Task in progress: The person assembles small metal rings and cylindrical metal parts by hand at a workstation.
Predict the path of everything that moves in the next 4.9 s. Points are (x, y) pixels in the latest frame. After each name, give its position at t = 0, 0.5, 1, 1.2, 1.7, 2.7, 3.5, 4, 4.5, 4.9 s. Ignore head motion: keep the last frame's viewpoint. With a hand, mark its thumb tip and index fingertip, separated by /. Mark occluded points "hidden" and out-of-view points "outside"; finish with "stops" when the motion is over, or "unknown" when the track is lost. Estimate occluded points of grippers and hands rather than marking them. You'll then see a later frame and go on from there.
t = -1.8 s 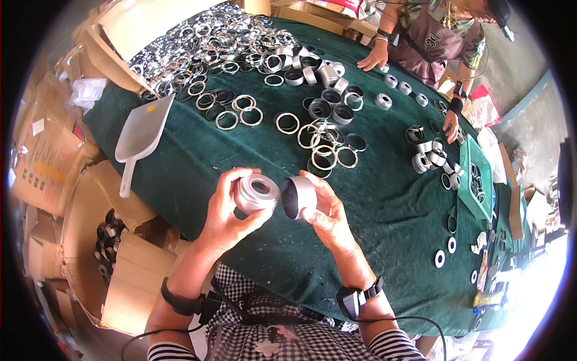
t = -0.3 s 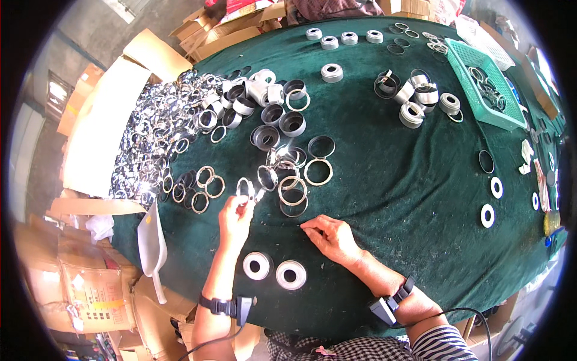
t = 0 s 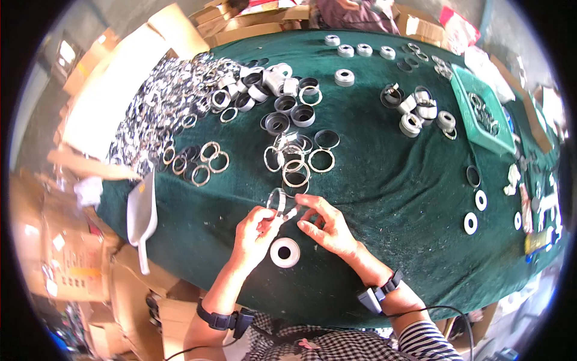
thin chrome ring: (276, 202) (252, 239) (257, 258) (247, 270) (236, 266) (235, 268) (237, 284) (241, 281) (235, 285) (238, 274)
thin chrome ring: (291, 208) (282, 232) (270, 253) (254, 267) (241, 266) (240, 266) (240, 282) (245, 279) (238, 282) (243, 273)
left hand: (277, 221)/(275, 217) (257, 261)/(255, 253) (232, 271)/(232, 256) (236, 279)/(247, 273) (245, 290)/(241, 286) (230, 285)/(228, 267) (236, 276)/(224, 255) (240, 275)/(232, 256) (227, 275)/(216, 258) (236, 285)/(241, 278)
right hand: (302, 223)/(301, 203) (293, 254)/(289, 245) (273, 278)/(268, 270) (265, 288)/(258, 280) (258, 292)/(250, 280) (245, 286)/(246, 281) (244, 297)/(241, 291) (244, 291)/(248, 292) (248, 298)/(242, 288) (255, 295)/(249, 285)

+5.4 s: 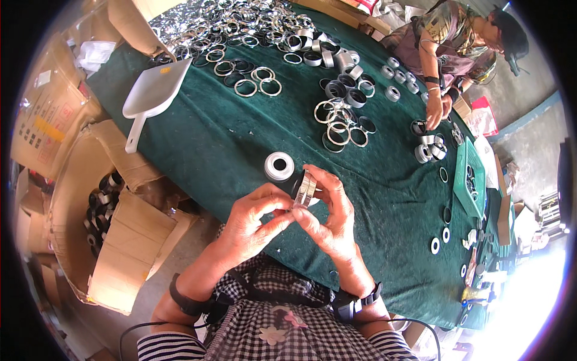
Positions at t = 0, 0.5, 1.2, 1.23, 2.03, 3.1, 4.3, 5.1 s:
silver cylindrical metal cup: (279, 166) (279, 166) (279, 166) (279, 166) (286, 167) (292, 196) hidden hidden
silver cylindrical metal cup: (304, 188) (304, 188) (304, 188) (304, 188) (302, 189) (319, 208) hidden hidden
thin chrome ring: (301, 190) (235, 173) (278, 170) (279, 170) (283, 166) (278, 192) hidden hidden
thin chrome ring: (308, 190) (306, 191) (306, 194) (305, 193) (302, 190) (318, 207) hidden hidden
left hand: (290, 215)/(291, 208) (227, 179)/(224, 162) (280, 182)/(278, 152) (281, 183)/(279, 152) (277, 183)/(293, 156) (282, 204)/(285, 170) (249, 176)/(254, 168) (248, 196)/(252, 195)
right hand: (294, 216)/(314, 169) (304, 204)/(315, 184) (301, 208)/(298, 185) (301, 208)/(298, 186) (293, 201)/(299, 172) (302, 218)/(317, 183) (396, 322)/(404, 316) (354, 107)/(356, 104)

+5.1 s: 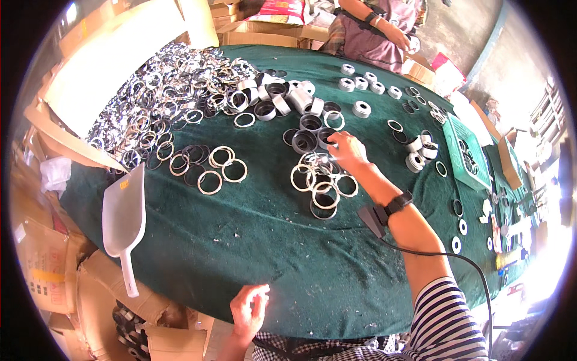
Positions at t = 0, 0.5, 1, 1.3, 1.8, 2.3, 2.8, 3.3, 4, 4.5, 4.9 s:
silver cylindrical metal cup: (305, 142) (302, 142) (268, 166) (241, 248) (250, 303) (292, 310) (275, 306) (283, 311) (277, 300) (293, 292) (295, 296)
silver cylindrical metal cup: (327, 138) (310, 136) (280, 164) (257, 242) (268, 291) (310, 298) (293, 295) (302, 301) (291, 289) (326, 290) (326, 290)
left hand: (261, 292)/(265, 289) (266, 299)/(271, 293) (266, 299)/(269, 290) (238, 277)/(222, 240) (270, 311)/(234, 274) (298, 335)/(245, 269) (288, 314)/(256, 271) (295, 326)/(252, 272) (288, 306)/(261, 260) (295, 292)/(285, 265) (285, 283)/(279, 261)
right hand: (329, 148)/(330, 143) (307, 152)/(311, 149) (278, 179)/(284, 176) (259, 269)/(257, 260) (290, 310)/(279, 284) (304, 326)/(295, 263) (297, 319)/(298, 263) (296, 325)/(283, 266) (293, 304)/(288, 279) (321, 249)/(324, 229) (317, 226)/(320, 222)

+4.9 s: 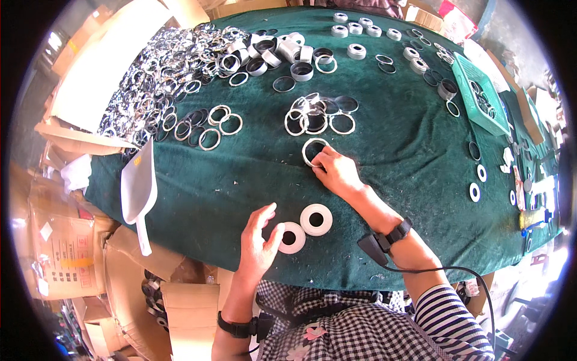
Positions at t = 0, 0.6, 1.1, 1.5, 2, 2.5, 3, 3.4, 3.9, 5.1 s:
thin chrome ring: (316, 151) (280, 219) (274, 230) (217, 254) (234, 252) (237, 242) (236, 243) (236, 239) (241, 241) (248, 247)
thin chrome ring: (316, 154) (286, 211) (275, 232) (220, 255) (238, 251) (243, 243) (243, 244) (241, 239) (247, 243) (255, 248)
left hand: (281, 228)/(273, 205) (275, 218)/(280, 215) (273, 243)/(282, 234) (249, 264)/(247, 258) (243, 258)/(242, 245) (258, 254)/(250, 249) (255, 252)/(250, 247) (258, 248)/(253, 242) (260, 249)/(256, 242) (268, 255)/(261, 250)
right hand: (314, 169)/(316, 164) (312, 197)/(310, 202) (292, 196)/(284, 190) (259, 227)/(251, 224) (259, 262)/(255, 252) (268, 245)/(261, 233) (256, 253)/(253, 244) (253, 249)/(251, 241) (258, 251)/(255, 245) (275, 258)/(265, 251)

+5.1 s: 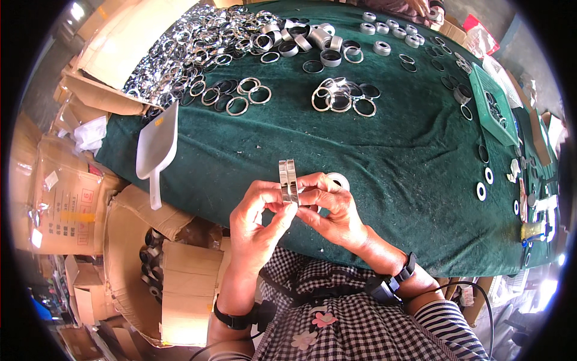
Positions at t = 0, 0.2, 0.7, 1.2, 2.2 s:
thin chrome ring: (284, 181) (289, 179) (261, 185) (261, 189) (306, 201)
thin chrome ring: (292, 180) (297, 179) (361, 181) (338, 189) (342, 188)
left hand: (292, 208)/(287, 201) (291, 210)/(285, 203) (252, 198)/(249, 188) (266, 203)/(249, 178) (309, 217)/(302, 185)
right hand: (297, 213)/(291, 202) (305, 211)/(308, 179) (349, 199)/(363, 179) (333, 205)/(333, 179) (334, 202)/(333, 180)

